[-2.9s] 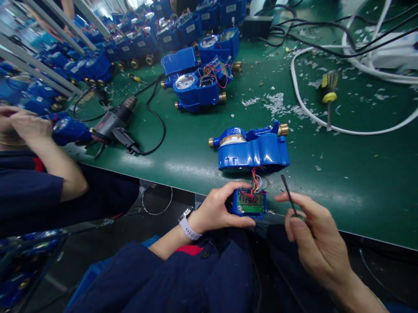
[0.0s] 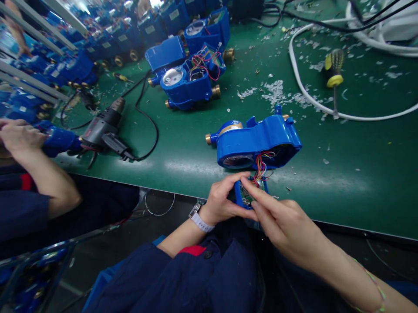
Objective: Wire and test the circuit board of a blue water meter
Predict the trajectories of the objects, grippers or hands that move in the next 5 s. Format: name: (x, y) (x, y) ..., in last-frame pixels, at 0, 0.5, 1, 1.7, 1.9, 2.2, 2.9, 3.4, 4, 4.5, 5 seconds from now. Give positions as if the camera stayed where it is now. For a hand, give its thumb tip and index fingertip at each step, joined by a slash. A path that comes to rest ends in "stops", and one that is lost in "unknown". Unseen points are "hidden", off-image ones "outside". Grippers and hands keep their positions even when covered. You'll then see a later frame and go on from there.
LCD circuit board in blue tray: (251, 194) (252, 193) (264, 188) (266, 185) (268, 186) (264, 188) (265, 188) (260, 186) (262, 182) stops
dark green-handled screwdriver: (257, 207) (259, 206) (276, 210) (290, 226) (294, 226) (286, 217) (298, 225) (288, 218) (280, 219) (290, 230) (308, 225)
left hand: (262, 222)/(249, 176) (264, 222)/(253, 173) (277, 220)/(267, 170) (277, 211)/(264, 168) (278, 213)/(264, 168) (277, 210)/(264, 167) (278, 206)/(264, 166) (276, 205)/(265, 163) (276, 196)/(264, 163) (275, 195)/(265, 163) (269, 195)/(263, 167)
right hand: (258, 203)/(240, 181) (258, 202)/(243, 179) (269, 199)/(261, 174) (274, 191)/(265, 172) (277, 195)/(268, 171) (270, 199)/(263, 171) (274, 196)/(261, 174) (270, 197)/(259, 171) (266, 192)/(260, 171) (270, 194)/(258, 172) (273, 198)/(261, 176)

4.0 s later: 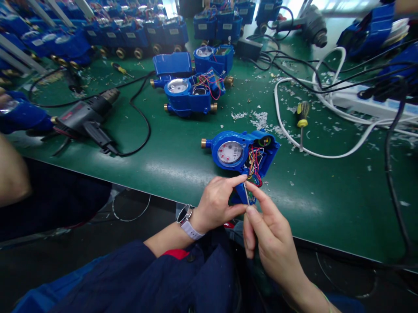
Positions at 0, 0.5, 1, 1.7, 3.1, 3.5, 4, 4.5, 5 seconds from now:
LCD circuit board in blue tray: (244, 194) (243, 194) (242, 193) (242, 191) (241, 191) (242, 188) (242, 185) (245, 192) (245, 190)
dark green-handled screwdriver: (255, 227) (261, 236) (275, 234) (251, 223) (264, 221) (256, 210) (256, 208) (318, 208) (282, 188)
left hand: (254, 207)/(248, 178) (253, 206)/(248, 178) (248, 206)/(246, 181) (246, 195)/(242, 175) (247, 202)/(245, 174) (248, 194)/(244, 172) (247, 191)/(242, 168) (255, 201)/(244, 172) (254, 203)/(250, 173)
right hand: (247, 202)/(243, 184) (250, 204)/(241, 184) (252, 208)/(243, 188) (243, 203)/(241, 183) (251, 202)/(239, 183) (250, 201)/(240, 178) (254, 197)/(241, 173) (302, 173)/(304, 142) (248, 181)/(251, 186)

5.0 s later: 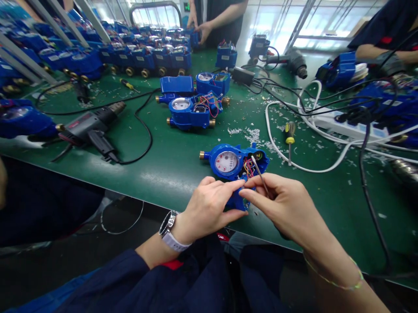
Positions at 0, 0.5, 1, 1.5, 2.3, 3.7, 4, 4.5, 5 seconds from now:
blue water meter body: (238, 163) (238, 163) (238, 163) (238, 163) (238, 163) (234, 142) stops
LCD circuit board in blue tray: (240, 199) (238, 200) (241, 203) (236, 191) (235, 194) (271, 147) (263, 146) (259, 138) (251, 142)
dark green-handled screwdriver: (270, 197) (267, 198) (265, 197) (334, 204) (295, 198) (271, 175) stops
left hand: (247, 211)/(243, 183) (246, 214)/(242, 186) (251, 220)/(245, 189) (233, 207)/(231, 178) (226, 203)/(231, 179) (229, 156)/(227, 129) (229, 154)/(225, 130) (230, 157)/(225, 132) (229, 158)/(225, 133)
right hand: (242, 190)/(245, 195) (243, 191)/(247, 200) (249, 197)/(253, 201) (302, 177)/(306, 180) (263, 202)/(267, 183) (280, 141)/(282, 135) (263, 141)/(265, 132) (264, 125)/(255, 122) (257, 124)/(249, 126)

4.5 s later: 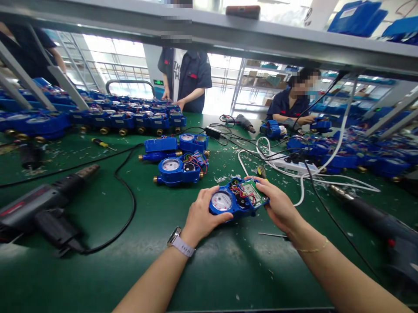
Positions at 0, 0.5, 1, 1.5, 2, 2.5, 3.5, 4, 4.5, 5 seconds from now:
blue water meter body: (233, 199) (231, 199) (233, 198) (232, 199) (238, 211) (235, 218) (236, 227) stops
LCD circuit board in blue tray: (253, 193) (247, 197) (249, 190) (245, 193) (246, 193) (242, 202) (242, 213) stops
left hand: (229, 213)/(219, 188) (229, 213)/(219, 188) (229, 213)/(218, 188) (227, 212)/(217, 187) (238, 221)/(224, 197) (247, 249)/(245, 209) (246, 236)/(250, 239) (242, 235)/(243, 217) (242, 235)/(244, 216) (250, 241)/(247, 241)
right hand: (254, 183)/(244, 178) (248, 182)/(239, 181) (243, 179)/(239, 181) (264, 196)/(258, 191) (246, 214)/(241, 211) (240, 227)/(235, 214) (238, 239)/(233, 224) (240, 236)/(233, 223) (239, 236)/(233, 223) (239, 238)/(233, 226)

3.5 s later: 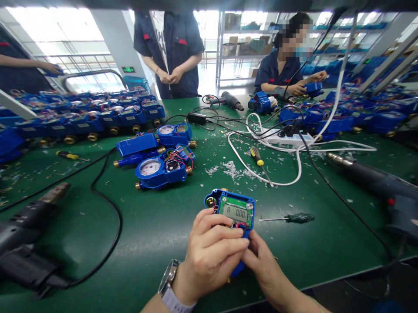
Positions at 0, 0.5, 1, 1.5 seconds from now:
left hand: (243, 242)/(247, 245) (238, 239)/(235, 222) (239, 238)/(238, 218) (247, 248)/(244, 246)

